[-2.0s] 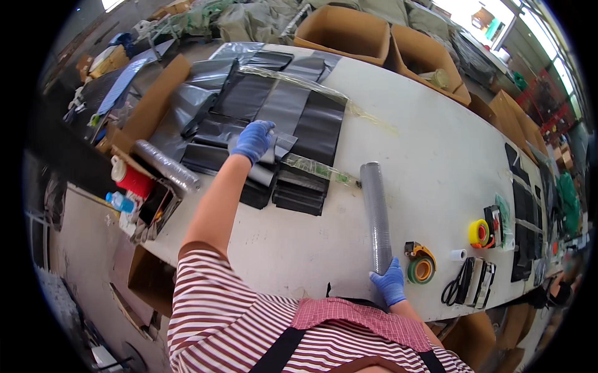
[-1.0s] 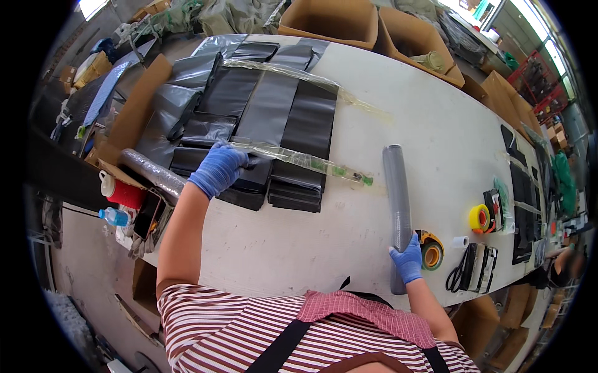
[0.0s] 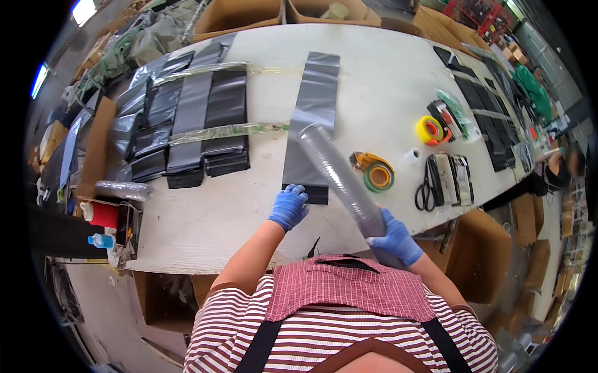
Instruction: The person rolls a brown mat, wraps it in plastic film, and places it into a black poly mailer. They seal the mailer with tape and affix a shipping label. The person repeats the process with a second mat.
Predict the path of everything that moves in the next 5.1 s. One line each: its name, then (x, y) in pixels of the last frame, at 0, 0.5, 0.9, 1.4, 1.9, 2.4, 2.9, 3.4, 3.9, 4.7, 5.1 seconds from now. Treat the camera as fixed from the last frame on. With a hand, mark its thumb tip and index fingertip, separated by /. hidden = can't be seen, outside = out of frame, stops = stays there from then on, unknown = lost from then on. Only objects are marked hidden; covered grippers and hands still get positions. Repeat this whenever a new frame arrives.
film-wrapped rolled mat: (348, 188) (341, 206) (336, 222) (351, 224) (328, 201) (323, 234) hidden hidden hidden hidden hidden
long gray poly mailer: (314, 117) (316, 122) (315, 123) (323, 122) (308, 103) (310, 143) (322, 130) (314, 139) (309, 138) (320, 143) (320, 142)
left hand: (303, 198)/(304, 196) (300, 186)/(301, 181) (298, 177)/(298, 177) (306, 183)/(296, 168) (308, 166)/(307, 168) (306, 230)/(304, 229) (313, 206)/(311, 209) (295, 215)/(295, 216) (289, 215)/(289, 215) (312, 220)/(311, 222) (320, 224)/(316, 224)
right hand: (370, 239)/(378, 203) (364, 256)/(367, 224) (368, 269)/(372, 238) (377, 264)/(366, 248) (331, 204)/(346, 185) (336, 224)/(333, 221) (344, 200)/(344, 197) (460, 195)/(457, 187) (456, 192)/(455, 189) (412, 201)/(409, 203) (335, 204)/(335, 207)

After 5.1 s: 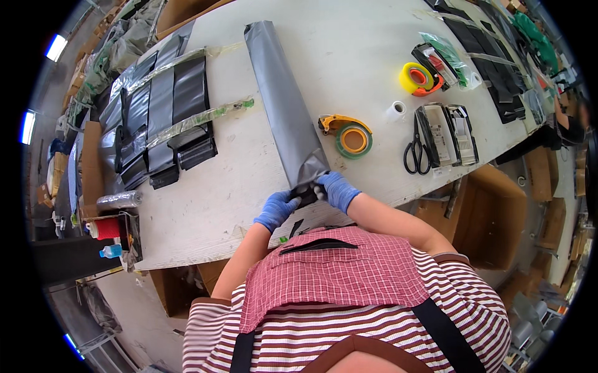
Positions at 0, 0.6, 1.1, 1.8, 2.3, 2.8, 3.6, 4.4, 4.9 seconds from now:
long gray poly mailer: (286, 112) (288, 109) (286, 111) (287, 111) (289, 108) (284, 107) (285, 127) (282, 123) (286, 121)
white shipping label: (440, 140) (440, 140) (440, 140) (440, 140) (440, 140) (440, 140) (440, 140) (429, 133) (409, 127)
left hand: (300, 199)/(298, 199) (298, 174)/(300, 182) (296, 178)/(298, 183) (299, 177)/(300, 184) (280, 166)/(284, 143) (279, 148)/(295, 137) (289, 193)/(287, 181) (299, 162)/(272, 131) (355, 161)/(352, 141)
right hand: (315, 176)/(315, 178) (305, 199)/(300, 190) (305, 201)/(305, 194) (304, 198)/(302, 192) (393, 259)/(393, 256) (346, 185)/(340, 168) (312, 163)/(317, 170) (428, 147)/(431, 144) (414, 145)/(414, 145)

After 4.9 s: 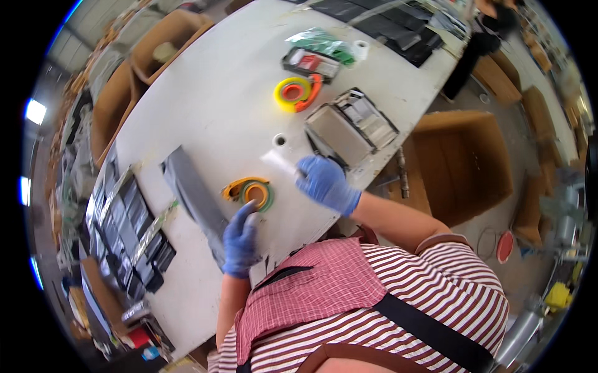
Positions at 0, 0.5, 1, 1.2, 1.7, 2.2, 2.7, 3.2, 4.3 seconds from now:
white shipping label: (282, 164) (212, 246) (199, 254) (227, 222) (277, 178) (221, 228) (203, 256) (209, 255) (222, 276)
left hand: (255, 219)/(247, 201) (228, 241)/(234, 229) (224, 244)/(212, 231) (233, 237)/(224, 222) (235, 230)/(230, 218) (246, 230)/(253, 215) (228, 245)/(228, 233) (221, 244)/(213, 232) (225, 264)/(224, 258)
right hand: (301, 174)/(304, 172) (268, 228)/(266, 230) (259, 237)/(258, 240) (268, 220)/(266, 219) (291, 189)/(281, 166) (258, 220)/(251, 221) (257, 237)/(258, 236) (257, 237)/(255, 238) (274, 223)/(265, 230)

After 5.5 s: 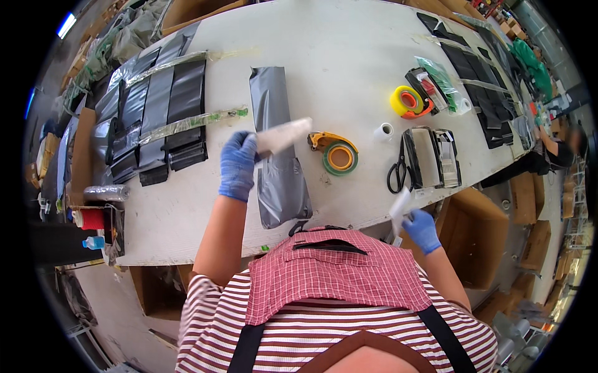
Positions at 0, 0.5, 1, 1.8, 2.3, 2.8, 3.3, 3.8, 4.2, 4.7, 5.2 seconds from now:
long gray poly mailer: (278, 157) (278, 157) (282, 136) (260, 155) (273, 153) (236, 139) (253, 155) (242, 151) (241, 143) (262, 138) (270, 134)
white shipping label: (283, 136) (279, 120) (278, 119) (264, 132) (275, 132) (268, 130) (262, 128) (243, 129) (240, 126) (251, 127) (262, 122)
orange tape dispenser with green tape: (336, 154) (336, 154) (336, 154) (323, 197) (330, 194) (247, 176) (317, 193) (275, 185) (316, 163) (326, 161) (326, 161)
left hand: (254, 135)/(258, 134) (291, 159)/(286, 155) (298, 163)/(289, 131) (292, 184)/(303, 190) (269, 190)/(254, 170) (250, 200)/(220, 175) (222, 179)/(206, 171) (237, 201)/(226, 183) (246, 177)/(220, 161) (285, 168)/(270, 158) (288, 174)/(274, 165)
right hand: (402, 220)/(407, 220) (394, 277)/(397, 280) (353, 153)/(357, 137) (330, 213)/(334, 182) (338, 207)/(342, 185) (261, 188)/(256, 160) (328, 207)/(323, 175) (278, 186)/(276, 177) (315, 153)/(313, 149) (281, 213)/(277, 202) (285, 213)/(281, 206)

